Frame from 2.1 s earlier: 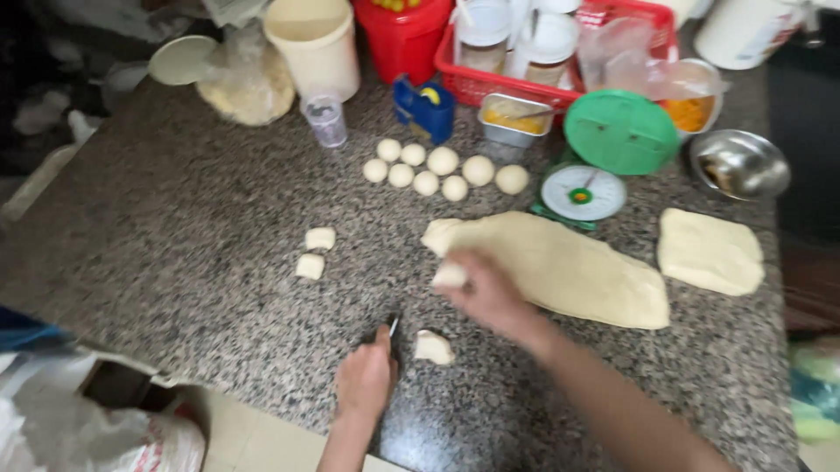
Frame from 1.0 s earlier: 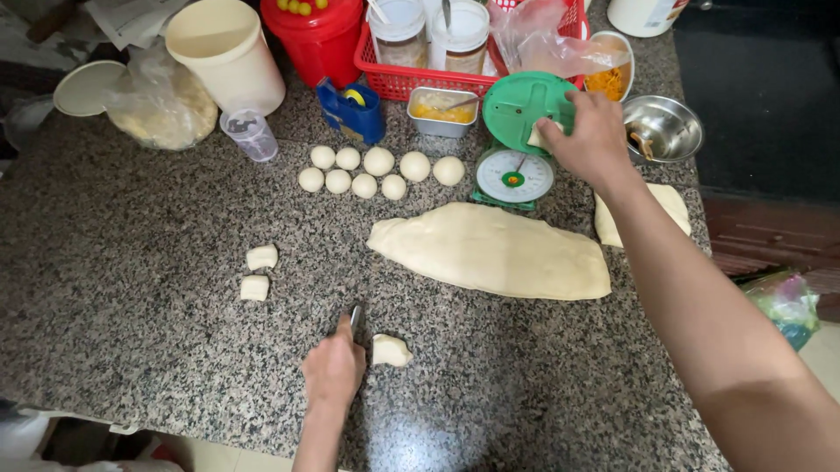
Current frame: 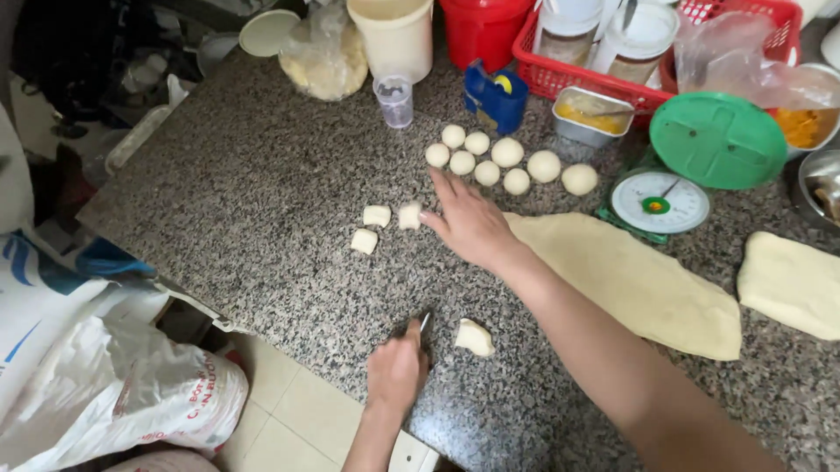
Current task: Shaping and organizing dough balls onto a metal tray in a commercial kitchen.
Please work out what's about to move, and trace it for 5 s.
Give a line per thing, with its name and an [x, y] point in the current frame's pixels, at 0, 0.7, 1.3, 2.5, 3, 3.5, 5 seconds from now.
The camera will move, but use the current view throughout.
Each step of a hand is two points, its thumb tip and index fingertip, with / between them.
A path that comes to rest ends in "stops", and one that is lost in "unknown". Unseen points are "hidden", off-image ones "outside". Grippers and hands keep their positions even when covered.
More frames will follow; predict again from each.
white plastic dough scraper: [424, 323] [487, 338] [504, 314] [448, 306] [447, 304] [492, 343] [360, 423]
small oblong dough piece: [474, 337] [473, 332] [469, 320] [722, 172] [710, 173] [576, 280] [402, 262]
left hand: [413, 352]/[409, 330] [468, 352]/[469, 339] [490, 333]/[495, 319] [431, 327]/[435, 304] [433, 329]/[434, 308] [474, 366]/[478, 343] [363, 444]/[350, 414]
right hand: [424, 210]/[435, 164] [493, 354]/[491, 343] [492, 356]/[489, 334] [709, 186]/[746, 157] [729, 160]/[766, 156] [581, 289]/[572, 262] [445, 309]/[442, 286]

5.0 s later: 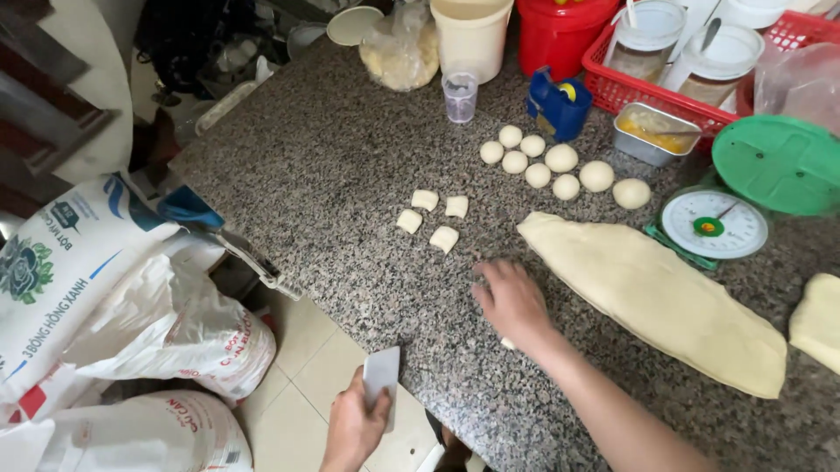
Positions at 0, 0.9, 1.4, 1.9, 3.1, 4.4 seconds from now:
white plastic dough scraper: [382, 380] [476, 219] [764, 350] [794, 375] [776, 348] hidden
long narrow dough strip: hidden hidden hidden hidden [668, 334] [637, 325]
left hand: [382, 398]/[374, 370] [473, 224]/[475, 220] [740, 333]/[793, 343] [759, 362]/[805, 364] [756, 335]/[783, 337] [641, 280]/[672, 299]
right hand: [478, 288]/[478, 268] [505, 281]/[519, 253] [733, 364]/[800, 398] [738, 367]/[778, 377] [708, 368]/[748, 390] [618, 317]/[659, 335]

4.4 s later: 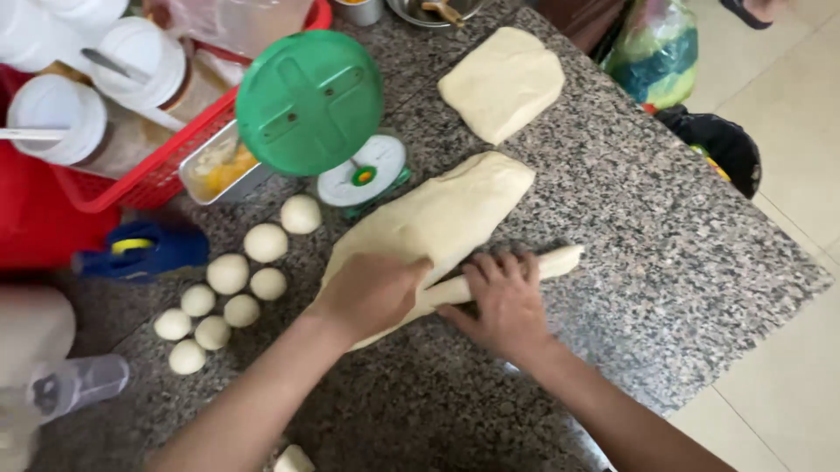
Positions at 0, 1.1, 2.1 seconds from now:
white plastic dough scraper: hidden [394, 273] [373, 312]
long narrow dough strip: [453, 291] [437, 321] [441, 316]
left hand: [405, 276]/[434, 248] [384, 284]/[392, 255] [368, 324]/[363, 308]
right hand: [441, 311]/[467, 270] [399, 340]/[420, 306] [368, 360]/[377, 326]

